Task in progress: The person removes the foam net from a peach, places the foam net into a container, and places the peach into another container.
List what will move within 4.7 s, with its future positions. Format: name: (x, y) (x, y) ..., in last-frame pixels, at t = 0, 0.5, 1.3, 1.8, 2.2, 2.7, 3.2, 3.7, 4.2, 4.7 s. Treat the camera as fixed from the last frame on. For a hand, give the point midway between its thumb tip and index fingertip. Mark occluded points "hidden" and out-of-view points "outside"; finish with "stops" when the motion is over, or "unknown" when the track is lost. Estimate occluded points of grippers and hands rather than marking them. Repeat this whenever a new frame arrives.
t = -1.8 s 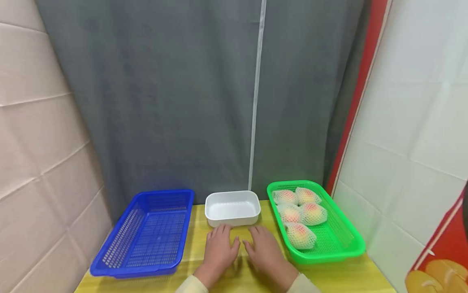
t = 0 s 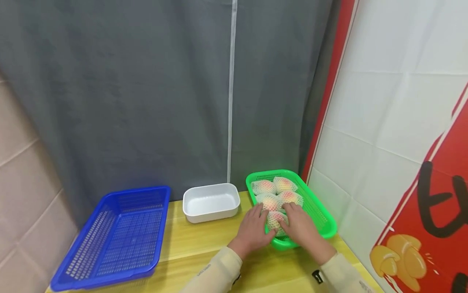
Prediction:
yellow-pink peach: (276, 221) (276, 221) (274, 220) (274, 220) (273, 221) (274, 221) (281, 219) (281, 213) (270, 216) (251, 229)
white foam net: (276, 220) (276, 220) (274, 220) (273, 220) (273, 221) (274, 221) (280, 219) (280, 213) (269, 217) (249, 229)
left hand: (272, 221) (273, 221) (273, 219) (273, 219) (273, 219) (273, 220) (273, 220) (262, 220) (241, 226) (221, 233)
right hand: (282, 217) (277, 219) (270, 224) (268, 224) (268, 224) (269, 224) (280, 224) (279, 216) (268, 220) (249, 233)

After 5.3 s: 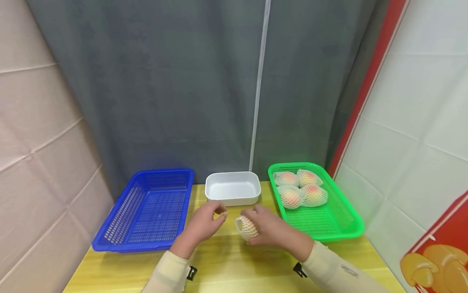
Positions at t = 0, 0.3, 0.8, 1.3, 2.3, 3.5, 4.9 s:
yellow-pink peach: (248, 227) (240, 229) (235, 231) (232, 235) (235, 234) (237, 234) (238, 225)
white foam net: (246, 227) (238, 229) (233, 231) (231, 235) (234, 234) (237, 234) (237, 225)
right hand: (246, 231) (237, 234) (231, 236) (228, 240) (233, 229) (238, 233) (238, 227)

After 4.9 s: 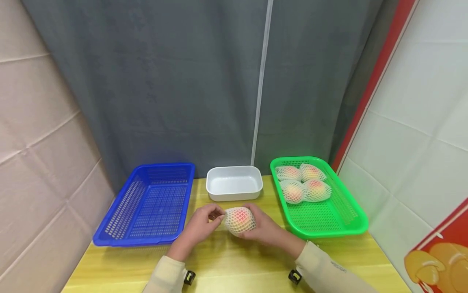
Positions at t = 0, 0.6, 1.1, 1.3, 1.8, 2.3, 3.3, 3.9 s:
yellow-pink peach: (240, 221) (241, 215) (241, 215) (240, 215) (239, 215) (237, 215) (236, 214) (234, 213)

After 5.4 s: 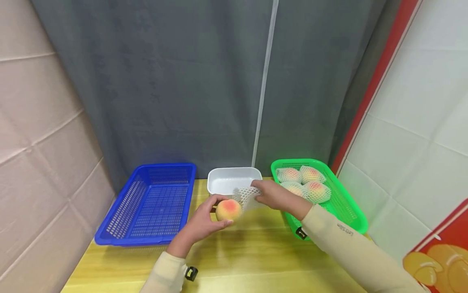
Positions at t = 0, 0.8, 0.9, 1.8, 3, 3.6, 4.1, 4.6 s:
yellow-pink peach: (229, 211) (226, 213) (227, 212) (225, 213) (224, 214) (222, 212) (220, 213) (208, 208)
white foam net: (248, 198) (242, 173) (241, 173) (238, 181) (237, 187) stops
left hand: (230, 213) (228, 213) (228, 214) (227, 214) (225, 216) (223, 213) (220, 214) (208, 210)
right hand: (254, 196) (250, 173) (249, 172) (245, 180) (245, 191) (245, 187) (247, 214) (253, 237)

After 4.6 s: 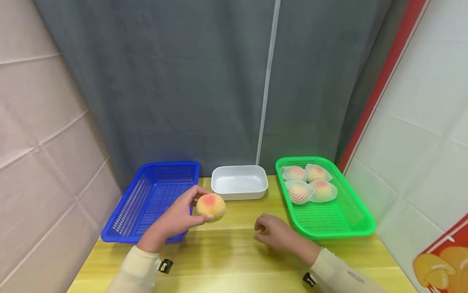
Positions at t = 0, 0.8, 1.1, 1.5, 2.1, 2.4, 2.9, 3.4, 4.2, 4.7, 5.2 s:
yellow-pink peach: (211, 207) (186, 192) (176, 183) (165, 173) (154, 165) (150, 164) (153, 174) (158, 181) stops
left hand: (211, 209) (184, 193) (174, 182) (161, 172) (149, 163) (145, 162) (148, 173) (154, 180) (153, 181) (155, 178) (186, 171)
right hand: (256, 237) (254, 252) (255, 254) (256, 256) (255, 260) (255, 261) (258, 263) (257, 265) (257, 267) (258, 266) (256, 257)

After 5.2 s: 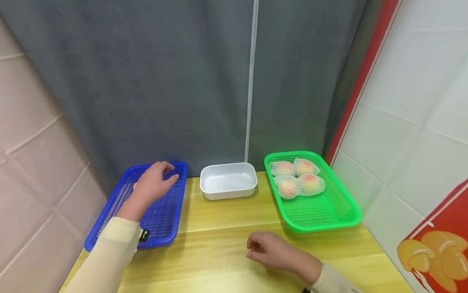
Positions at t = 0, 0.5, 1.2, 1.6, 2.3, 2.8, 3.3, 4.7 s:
left hand: (173, 173) (224, 219) (231, 233) (240, 230) (285, 218) (303, 222) stops
right hand: (248, 256) (249, 248) (249, 246) (257, 236) (299, 208) (308, 205) (309, 204) (308, 181)

